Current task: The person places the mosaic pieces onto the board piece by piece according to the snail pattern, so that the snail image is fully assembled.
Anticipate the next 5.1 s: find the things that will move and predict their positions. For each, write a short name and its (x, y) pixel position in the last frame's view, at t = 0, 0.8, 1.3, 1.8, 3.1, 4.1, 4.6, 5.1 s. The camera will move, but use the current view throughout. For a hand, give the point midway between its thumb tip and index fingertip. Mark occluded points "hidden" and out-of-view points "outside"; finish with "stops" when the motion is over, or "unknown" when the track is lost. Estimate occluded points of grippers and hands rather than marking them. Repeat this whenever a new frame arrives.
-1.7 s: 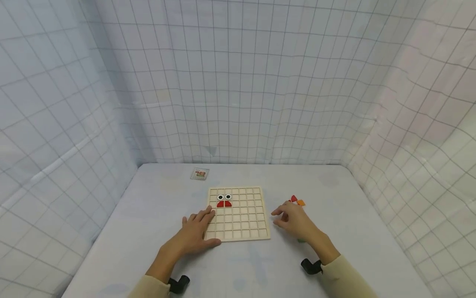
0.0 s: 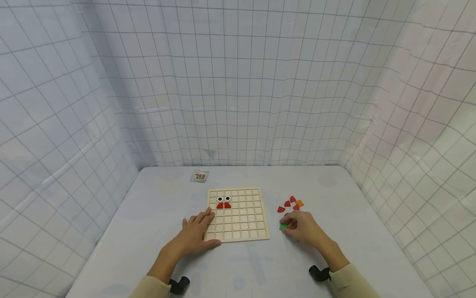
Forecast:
green square tile: (283, 227) (275, 220) (263, 218) (245, 217) (230, 213) stops
right hand: (274, 228) (266, 221) (254, 219) (236, 217) (223, 213) stops

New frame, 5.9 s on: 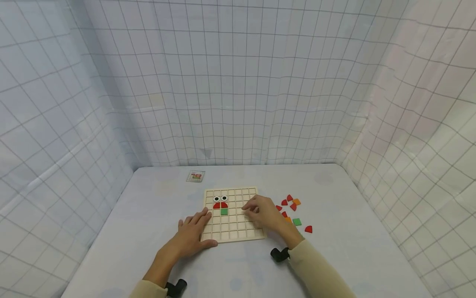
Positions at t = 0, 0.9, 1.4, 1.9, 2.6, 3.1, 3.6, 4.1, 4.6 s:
red quarter-circle tile: (279, 208) (278, 208) (277, 209) (276, 210) (274, 208) (269, 207) (256, 212) (240, 217) (225, 218)
right hand: (236, 212) (269, 209) (269, 210) (269, 211) (267, 210) (262, 209) (249, 214) (232, 219) (218, 221)

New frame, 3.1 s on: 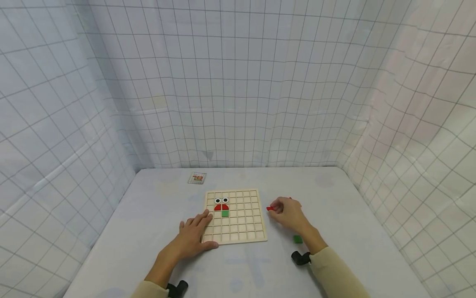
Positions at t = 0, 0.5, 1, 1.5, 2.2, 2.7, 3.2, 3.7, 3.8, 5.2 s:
red quarter-circle tile: (270, 209) (257, 213) (241, 218) (226, 220) stops
right hand: (263, 211) (250, 216) (233, 221) (219, 222) (217, 223) (217, 221) (217, 222) (225, 221) (227, 221) (269, 230)

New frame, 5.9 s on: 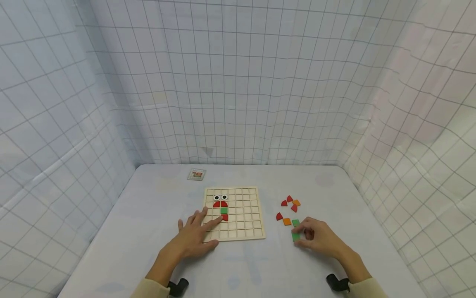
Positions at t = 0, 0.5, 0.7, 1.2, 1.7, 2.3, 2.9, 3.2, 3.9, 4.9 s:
green square tile: (296, 237) (296, 238) (295, 237) (292, 236) (284, 233) (271, 228) (255, 222) (247, 220) (236, 218) (231, 219)
right hand: (286, 239) (286, 239) (286, 239) (282, 238) (275, 235) (262, 230) (247, 224) (238, 221) (228, 218) (224, 219)

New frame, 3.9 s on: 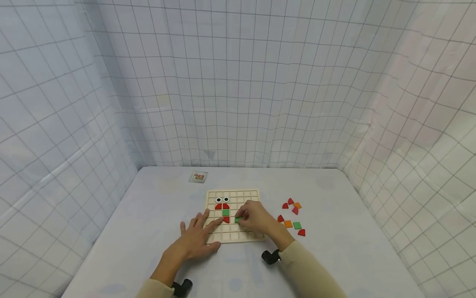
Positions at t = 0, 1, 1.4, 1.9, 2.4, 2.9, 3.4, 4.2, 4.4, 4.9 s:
right hand: (230, 220) (226, 221) (228, 221) (243, 219) (266, 219) (283, 223) (287, 228) (287, 228) (286, 228) (286, 223)

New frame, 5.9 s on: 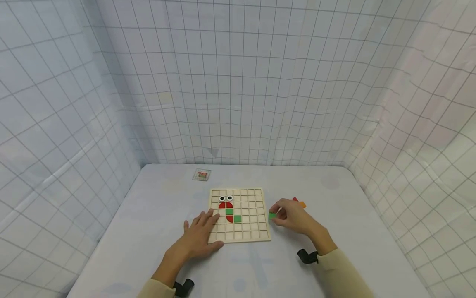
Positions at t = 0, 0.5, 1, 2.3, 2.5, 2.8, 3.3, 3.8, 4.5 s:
green square tile: (272, 216) (255, 218) (248, 219) stops
right hand: (265, 218) (247, 219) (241, 222) (246, 219) (256, 216) (270, 212) (274, 218) (274, 218) (275, 213)

